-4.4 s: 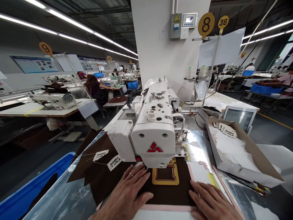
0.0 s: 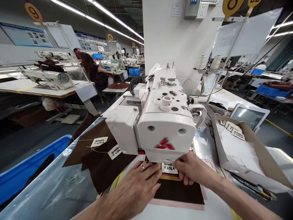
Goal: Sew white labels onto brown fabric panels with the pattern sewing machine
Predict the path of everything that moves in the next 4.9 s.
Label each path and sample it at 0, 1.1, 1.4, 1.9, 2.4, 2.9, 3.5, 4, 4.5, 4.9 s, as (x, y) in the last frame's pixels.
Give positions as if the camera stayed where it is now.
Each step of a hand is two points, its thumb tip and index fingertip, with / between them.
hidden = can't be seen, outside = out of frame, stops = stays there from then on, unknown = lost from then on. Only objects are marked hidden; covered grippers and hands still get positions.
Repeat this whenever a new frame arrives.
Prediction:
brown fabric panel: (174, 188) (170, 192) (170, 191) (168, 190) (167, 190) (162, 189) (168, 192) (165, 190) (165, 191) (165, 189)
left hand: (159, 184)/(165, 171) (161, 190)/(168, 174) (159, 192)/(167, 173) (164, 194)/(167, 171) (162, 189)/(167, 172) (154, 184)/(163, 169) (164, 188)/(166, 171) (162, 189)/(167, 172) (163, 187)/(167, 174) (163, 194)/(166, 172)
right hand: (174, 165)/(177, 171) (179, 180)/(173, 173) (173, 180)/(170, 172) (169, 180)/(164, 170) (169, 180)/(163, 170) (168, 181)/(163, 171) (168, 182)/(161, 170) (168, 182)/(163, 173) (168, 183)/(162, 172) (169, 182)/(161, 172)

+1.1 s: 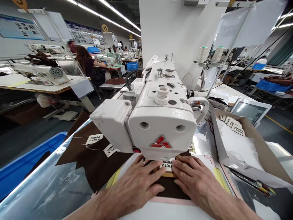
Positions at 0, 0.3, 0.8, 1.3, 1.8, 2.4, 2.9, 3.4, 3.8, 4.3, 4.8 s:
brown fabric panel: (168, 187) (168, 186) (166, 185) (165, 185) (160, 184) (166, 187) (164, 186) (163, 187) (163, 184) (158, 183) (159, 183)
white BIMBA Y LOLA label: (167, 164) (167, 165) (164, 166) stops
left hand: (159, 187)/(166, 171) (156, 189)/(165, 170) (161, 191)/(165, 169) (159, 187)/(165, 169) (151, 181)/(160, 167) (162, 185)/(163, 168) (159, 186)/(165, 169) (160, 185)/(165, 171) (160, 191)/(164, 169) (147, 186)/(156, 163) (150, 188)/(156, 163)
right hand: (176, 177)/(171, 170) (171, 177)/(167, 169) (166, 177)/(162, 167) (166, 177)/(161, 167) (166, 179)/(160, 168) (166, 179)/(158, 168) (165, 179)/(161, 171) (165, 180)/(160, 169) (166, 180)/(159, 169) stops

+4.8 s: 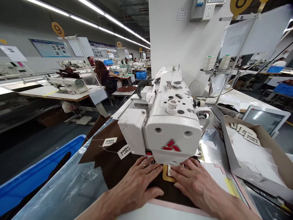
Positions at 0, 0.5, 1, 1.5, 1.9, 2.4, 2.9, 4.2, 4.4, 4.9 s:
brown fabric panel: (168, 190) (167, 189) (167, 184) (167, 177) (168, 178) (160, 187) (165, 186) (166, 187) (169, 187) (170, 188)
white BIMBA Y LOLA label: (171, 170) (170, 170) (171, 168) (168, 168) (165, 168) (162, 169) (168, 168) (167, 168) stops
left hand: (160, 192)/(165, 167) (160, 192)/(164, 167) (160, 184)/(165, 166) (159, 176)/(163, 167) (159, 177)/(166, 162) (144, 185)/(154, 169) (160, 189)/(170, 171) (158, 188)/(170, 171) (158, 189)/(169, 171) (158, 188)/(170, 175)
right hand: (175, 182)/(168, 174) (175, 182)/(169, 174) (176, 176)/(169, 171) (177, 171)/(172, 169) (178, 173)/(171, 167) (172, 195)/(166, 177) (169, 194)/(165, 176) (171, 195)/(167, 177) (182, 196)/(178, 182) (183, 194)/(180, 180)

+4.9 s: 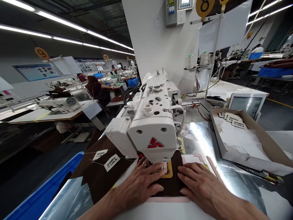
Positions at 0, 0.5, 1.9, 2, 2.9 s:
brown fabric panel: (168, 185) (169, 183) (167, 173) (165, 173) (168, 182)
white BIMBA Y LOLA label: (162, 167) (163, 168) hidden hidden (169, 166)
left hand: (158, 187)/(167, 173) (157, 186)/(168, 170) (151, 182)/(156, 164) (145, 180)/(150, 165) (153, 183)/(159, 175)
right hand: (181, 188)/(177, 176) (181, 187)/(176, 175) (184, 181)/(180, 174) (185, 181)/(180, 175) (188, 183)/(186, 187)

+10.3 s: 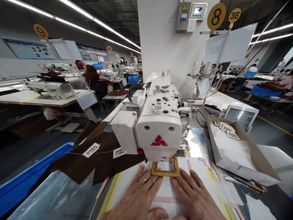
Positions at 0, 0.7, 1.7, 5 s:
left hand: (165, 216)/(167, 176) (166, 215)/(166, 173) (166, 216)/(165, 175) (173, 208)/(172, 194)
right hand: (172, 209)/(172, 178) (170, 216)/(169, 178) (167, 218)/(165, 183) (205, 219)/(194, 203)

